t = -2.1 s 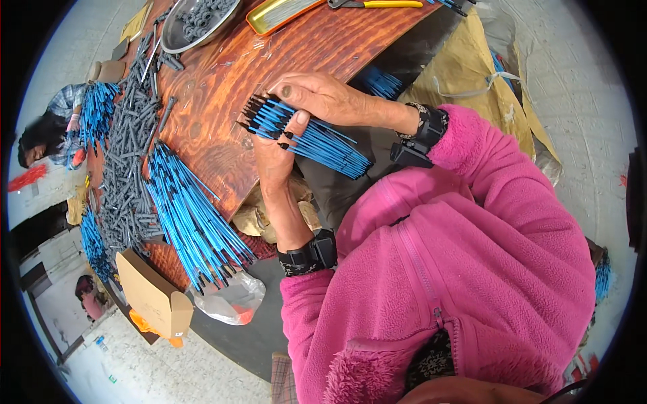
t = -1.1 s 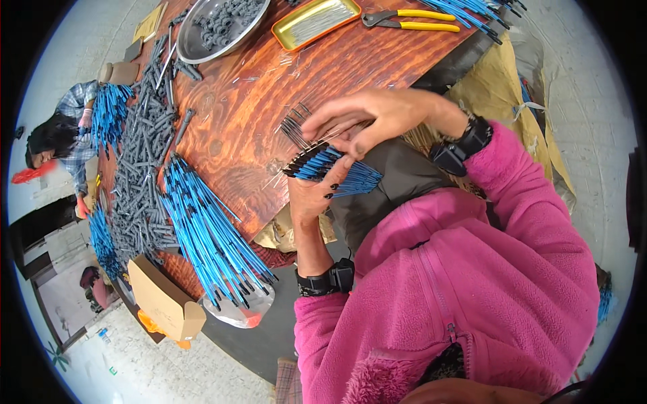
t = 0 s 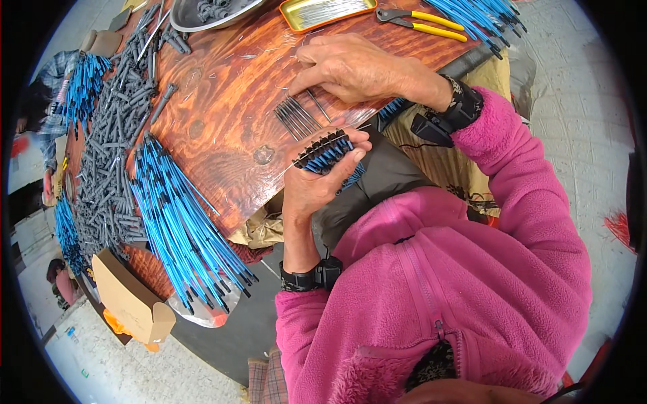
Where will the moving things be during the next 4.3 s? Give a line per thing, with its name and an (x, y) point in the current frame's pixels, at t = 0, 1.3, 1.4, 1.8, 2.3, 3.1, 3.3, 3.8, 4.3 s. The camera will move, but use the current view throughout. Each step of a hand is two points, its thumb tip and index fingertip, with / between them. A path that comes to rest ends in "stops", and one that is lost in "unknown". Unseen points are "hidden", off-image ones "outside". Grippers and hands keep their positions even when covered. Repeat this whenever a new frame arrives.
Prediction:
right hand: (319, 88)/(296, 88) (316, 97)/(285, 101) (316, 97)/(286, 100) (309, 98)/(278, 98) (313, 85)/(294, 79) (293, 94)/(289, 89) (279, 105)/(273, 103) (257, 118)/(250, 116) (255, 136)/(249, 130)

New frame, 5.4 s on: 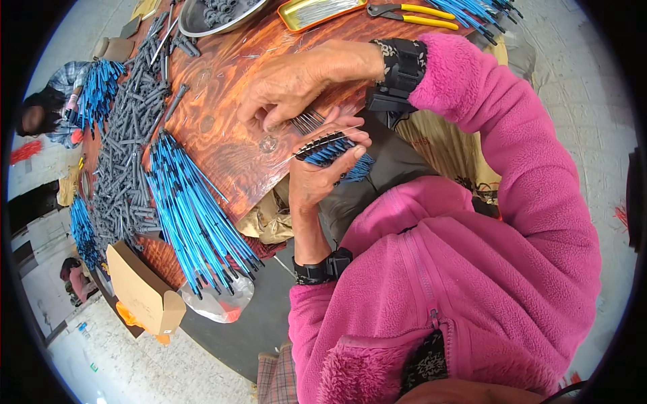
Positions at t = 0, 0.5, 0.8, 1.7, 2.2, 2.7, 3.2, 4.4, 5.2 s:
left hand: (365, 152)/(365, 139) (359, 146)/(360, 135) (361, 144)/(360, 131) (350, 140)/(348, 127) (353, 144)/(350, 130) (354, 147)/(352, 134) (351, 146)/(348, 132) (352, 136)/(351, 125) (363, 142)/(360, 129)
right hand: (276, 123)/(264, 127) (292, 93)/(282, 88) (441, 82)/(409, 79) (583, 315)/(593, 302) (587, 286)/(593, 276) (585, 263)/(588, 250) (582, 224)/(584, 215) (532, 257)/(536, 235) (546, 176)/(539, 171)

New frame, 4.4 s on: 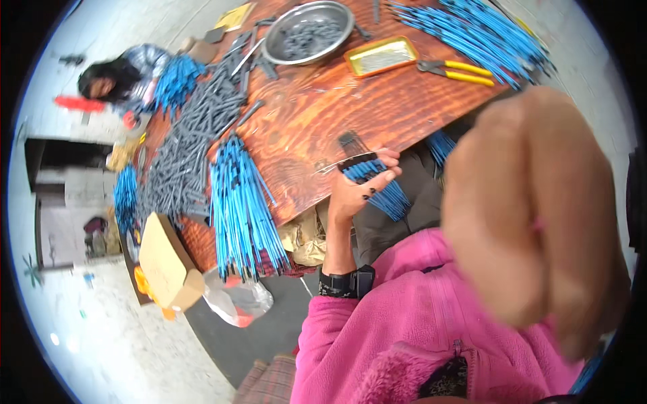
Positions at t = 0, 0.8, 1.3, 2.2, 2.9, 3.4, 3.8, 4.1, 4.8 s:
bundle of blue umbrella ribs with black tips: (371, 180) (373, 178) (373, 178) (370, 176) (371, 178) (372, 179) (373, 172) (374, 181) (392, 193)
left hand: (390, 172)/(390, 163) (397, 178)/(397, 167) (395, 175)/(395, 162) (390, 171)/(389, 160) (376, 180)/(377, 176) (382, 178)/(372, 158) (386, 177)/(375, 156) (390, 181)/(370, 153) (416, 194)/(406, 176)
right hand: (445, 199)/(458, 196) (471, 165)/(477, 169) (415, 116)/(406, 114) (391, 150)/(373, 142) (347, 176)/(336, 170) (348, 177)/(341, 182) (348, 164)/(347, 175) (350, 164)/(346, 172) (363, 173)/(355, 187)

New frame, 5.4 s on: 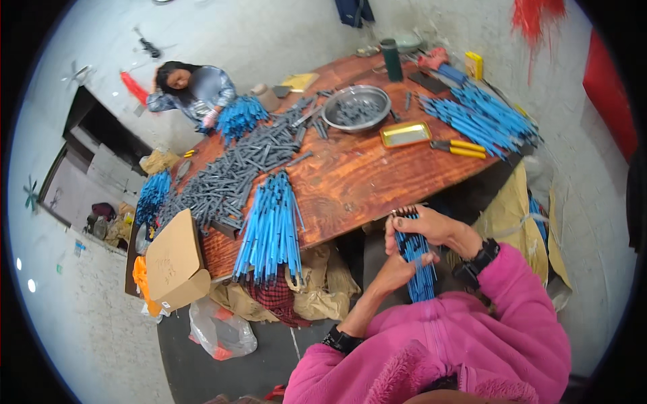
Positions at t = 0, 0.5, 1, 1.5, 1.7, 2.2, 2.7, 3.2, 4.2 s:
bundle of blue umbrella ribs with black tips: (414, 252) (415, 248) (413, 245) (414, 241) (414, 245) (414, 245) (410, 244) (408, 243) (402, 241)
left hand: (431, 256)/(430, 250) (430, 256)/(433, 253) (431, 256)/(434, 252) (390, 247)/(388, 222) (393, 227)/(394, 204) (407, 208)/(412, 202) (398, 205)/(408, 202) (398, 203)/(405, 201) (393, 203)/(396, 197)
right hand: (395, 221)/(390, 233) (396, 224)/(388, 237) (393, 229)/(387, 240) (391, 219)/(384, 228) (388, 222)/(381, 230) (386, 223)/(379, 231) (383, 229)/(377, 235) (384, 226)/(377, 238) (381, 231)/(378, 240)

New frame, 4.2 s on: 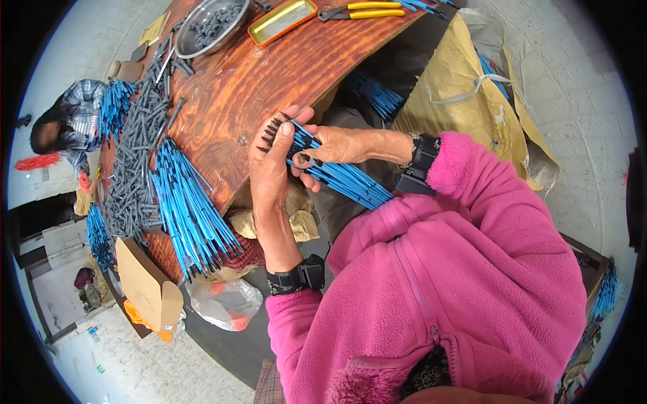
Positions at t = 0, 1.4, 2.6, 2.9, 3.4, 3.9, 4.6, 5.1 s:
bundle of blue umbrella ribs with black tips: (326, 165) (328, 161) (332, 155) (335, 158) stops
left hand: (289, 126)/(294, 112) (284, 117)/(287, 114) (291, 108)/(292, 102) (288, 109)/(293, 95) (288, 110)/(296, 96) (290, 108)/(299, 94) stops
right hand: (293, 164)/(297, 173) (299, 140)/(293, 155) (304, 147)/(298, 150) (312, 150)/(305, 157) (323, 117)/(309, 111) (327, 116)/(304, 120) (345, 138)/(305, 141) (343, 143)/(303, 153)

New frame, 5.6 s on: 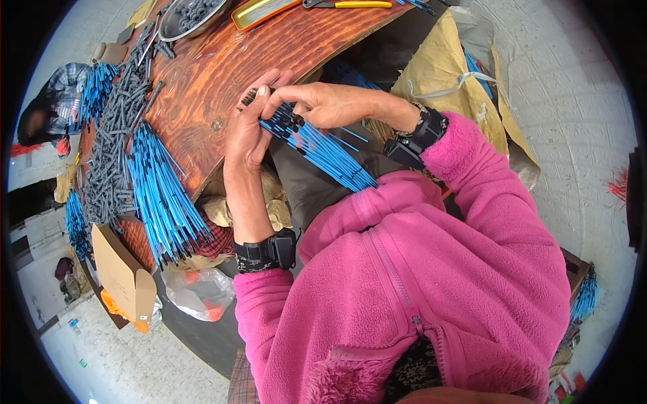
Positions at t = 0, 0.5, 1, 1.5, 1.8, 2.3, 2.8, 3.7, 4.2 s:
left hand: (265, 84)/(277, 72) (268, 86)/(277, 75) (271, 86)/(279, 74) (274, 90)/(280, 75) (278, 91)/(283, 77) (277, 91)/(284, 86) (275, 92)/(284, 89) (244, 120)/(246, 121) (242, 124)/(246, 127)
right hand: (308, 119)/(272, 120) (305, 139)/(298, 137) (300, 112)/(297, 97) (274, 116)/(277, 141) (278, 123)/(278, 143) (272, 123)/(271, 136) (272, 132)/(273, 140) (268, 125)/(272, 137) (268, 126)/(270, 140)

